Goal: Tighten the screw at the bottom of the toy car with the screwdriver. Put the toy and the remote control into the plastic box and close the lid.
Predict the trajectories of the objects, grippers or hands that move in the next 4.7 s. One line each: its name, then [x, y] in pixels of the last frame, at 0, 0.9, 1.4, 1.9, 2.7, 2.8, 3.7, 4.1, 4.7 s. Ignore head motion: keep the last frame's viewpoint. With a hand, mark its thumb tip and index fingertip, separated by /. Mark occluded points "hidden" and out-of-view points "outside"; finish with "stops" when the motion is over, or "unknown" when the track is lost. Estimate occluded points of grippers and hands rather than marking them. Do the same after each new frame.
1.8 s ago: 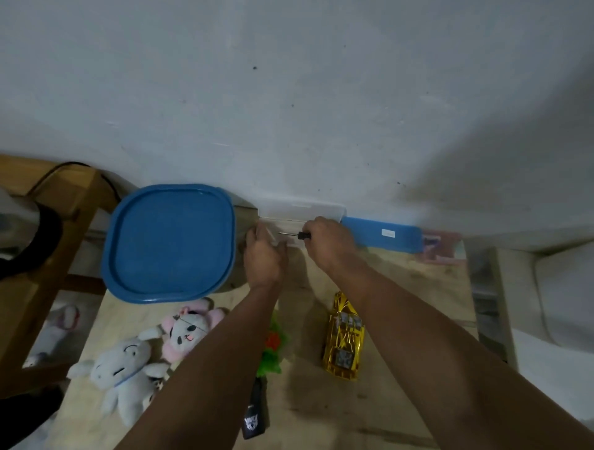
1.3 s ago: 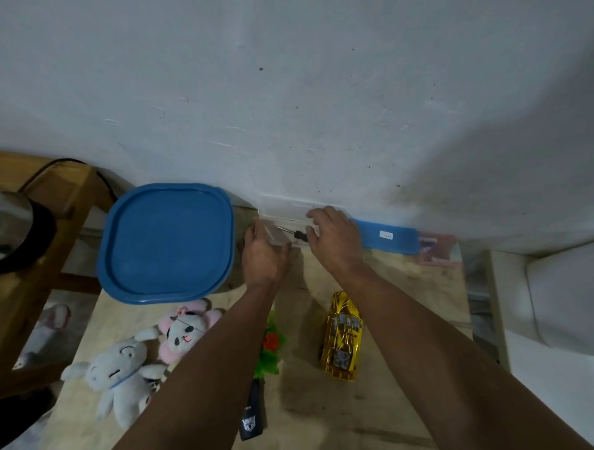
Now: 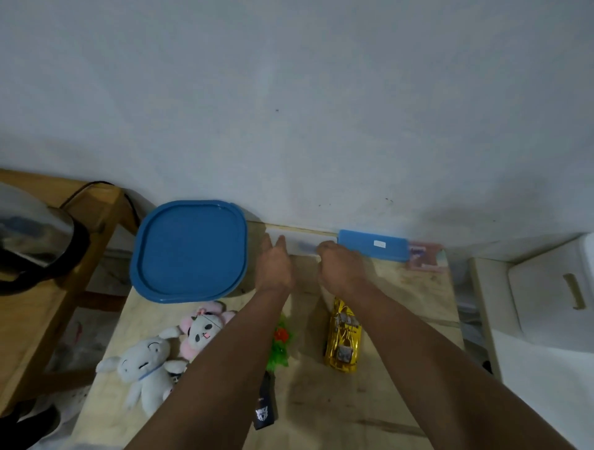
slim translucent plastic case: [301, 242] [271, 252] [271, 252] hidden hidden hidden hidden hidden hidden
blue square plastic lid: [189, 251] [200, 249] [208, 251] [203, 243] [315, 252] [320, 254] [291, 276] stops
left hand: [280, 259]/[278, 235] [149, 266]/[141, 248] [151, 263]/[145, 238] [135, 237]/[142, 248] [145, 281]/[143, 260] [145, 280]/[143, 261] [151, 350]/[133, 314] [165, 375]/[144, 333] [155, 381]/[148, 345]
right hand: [324, 264]/[317, 252] [227, 271]/[246, 262] [221, 238]/[250, 225] [223, 221]/[241, 210] [355, 232]/[353, 231] [359, 233]/[358, 231] [170, 387]/[172, 346] [181, 398]/[192, 326] [164, 421]/[190, 365]

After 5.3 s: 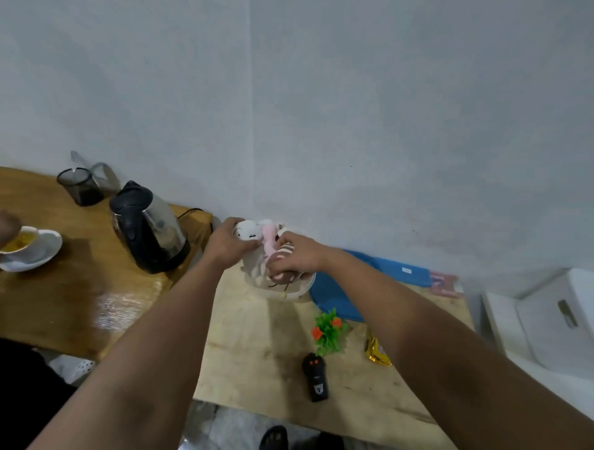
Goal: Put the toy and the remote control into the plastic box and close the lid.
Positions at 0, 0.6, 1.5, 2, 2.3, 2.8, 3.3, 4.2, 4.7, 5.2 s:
bunch of white, pink and brown plush toys: [266, 249] [280, 266] stops
small artificial plant with orange flowers: [329, 331] [329, 331] [317, 339] [319, 332] [320, 270] [298, 267] stops
black remote control with red buttons: [316, 377] [316, 377] [316, 377] [316, 377] [316, 377] [316, 377] [316, 377] [314, 374] [311, 264] [295, 240]
left hand: [261, 243]/[244, 226] [260, 263]/[250, 251] [250, 282]/[240, 259] [251, 278]/[236, 256] [243, 274]/[237, 258] [242, 274]/[234, 258] [241, 276]/[234, 259] [243, 278]/[235, 264] [234, 229]/[237, 232] [259, 245]/[263, 243]
right hand: [268, 272]/[274, 250] [290, 261]/[290, 254] [326, 343]/[320, 328] [323, 348]/[323, 328] [316, 284]/[319, 273] [296, 277]/[297, 264] [300, 270]/[298, 260] [317, 383]/[319, 354] [315, 276]/[315, 256] [304, 252]/[305, 237]

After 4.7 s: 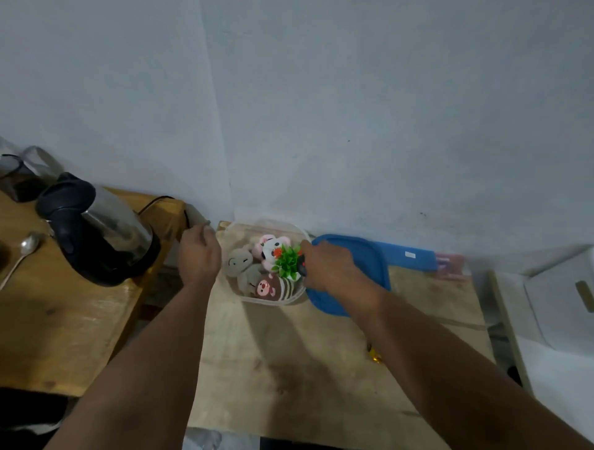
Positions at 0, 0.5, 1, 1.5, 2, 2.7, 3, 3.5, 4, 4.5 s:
blue square plastic lid: [355, 271] [355, 271] [355, 271] [355, 271] [355, 271] [355, 271] [348, 275] [358, 267] [335, 255] [274, 262]
black remote control with red buttons: [303, 264] [282, 233] [283, 234] [284, 234] [285, 235] [290, 239] [290, 239] [290, 239] [290, 239] hidden
left hand: [206, 227]/[210, 228] [240, 240]/[245, 236] [251, 240]/[250, 237] [256, 248]/[253, 240] [259, 250]/[256, 244] [235, 246]/[228, 232] [221, 264]/[221, 261] [222, 270]/[214, 253] [223, 266]/[218, 263] [233, 260]/[217, 259]
right hand: [308, 276]/[307, 251] [294, 244]/[294, 226] [298, 245]/[287, 221] [298, 239]/[290, 224] [304, 242]/[299, 237] [345, 241]/[344, 239] [374, 274]/[399, 263] [395, 248]/[395, 249] [380, 241]/[375, 239] [315, 247]/[310, 249]

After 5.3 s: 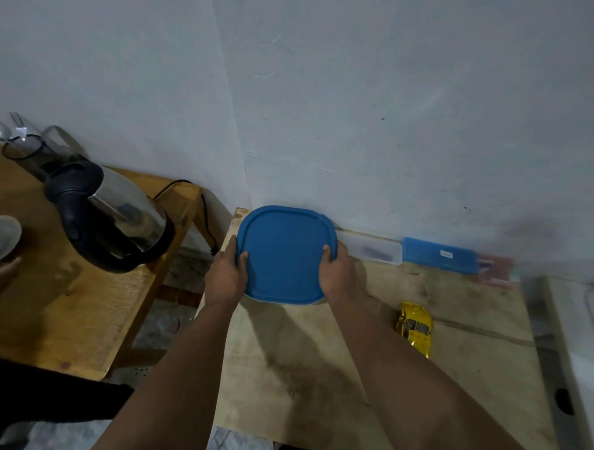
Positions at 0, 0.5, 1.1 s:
left hand: [244, 249]/[234, 237] [243, 252]/[237, 229] [239, 244]/[235, 221]
right hand: [328, 244]/[330, 243] [329, 249]/[341, 238] [327, 243]/[339, 231]

